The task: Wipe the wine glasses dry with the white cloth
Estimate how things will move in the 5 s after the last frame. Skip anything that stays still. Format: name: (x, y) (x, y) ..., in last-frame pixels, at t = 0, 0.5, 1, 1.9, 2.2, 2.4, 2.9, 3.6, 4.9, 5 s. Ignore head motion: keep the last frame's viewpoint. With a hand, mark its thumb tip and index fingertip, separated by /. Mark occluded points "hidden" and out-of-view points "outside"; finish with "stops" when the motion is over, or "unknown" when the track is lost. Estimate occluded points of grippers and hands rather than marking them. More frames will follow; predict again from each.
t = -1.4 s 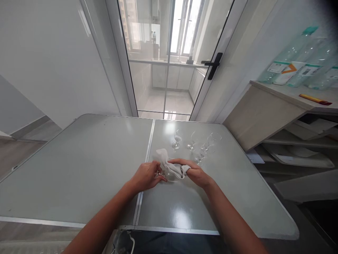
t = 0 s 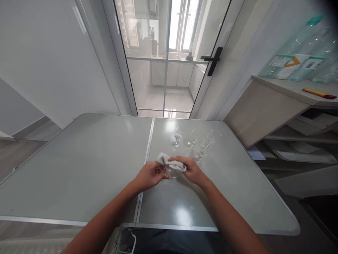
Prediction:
white cloth: (172, 163) (174, 176) (177, 155) (177, 169) (171, 165) (167, 163) (179, 151) (184, 153) (169, 161) (169, 161)
clear wine glass: (171, 171) (172, 166) (168, 161) (180, 175) (169, 156) (169, 157) (171, 160) (174, 159) (164, 160) (164, 160)
left hand: (167, 176)/(163, 175) (165, 170)/(161, 171) (165, 164)/(159, 167) (169, 174)/(172, 171) (165, 166)/(162, 166) (163, 172)/(165, 168) (164, 166)/(157, 168) (166, 167)/(165, 165) (165, 166)/(162, 166) (167, 167)/(160, 167)
right hand: (177, 169)/(169, 166) (173, 165)/(173, 168) (181, 164)/(175, 153) (179, 167)/(171, 165) unknown

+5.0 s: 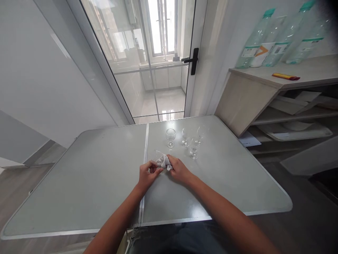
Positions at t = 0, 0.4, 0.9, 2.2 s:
white cloth: (165, 162) (162, 164) hidden (180, 164)
left hand: (162, 168)/(157, 169) (159, 164)/(155, 156) (159, 170)/(151, 156) (169, 159)/(163, 147)

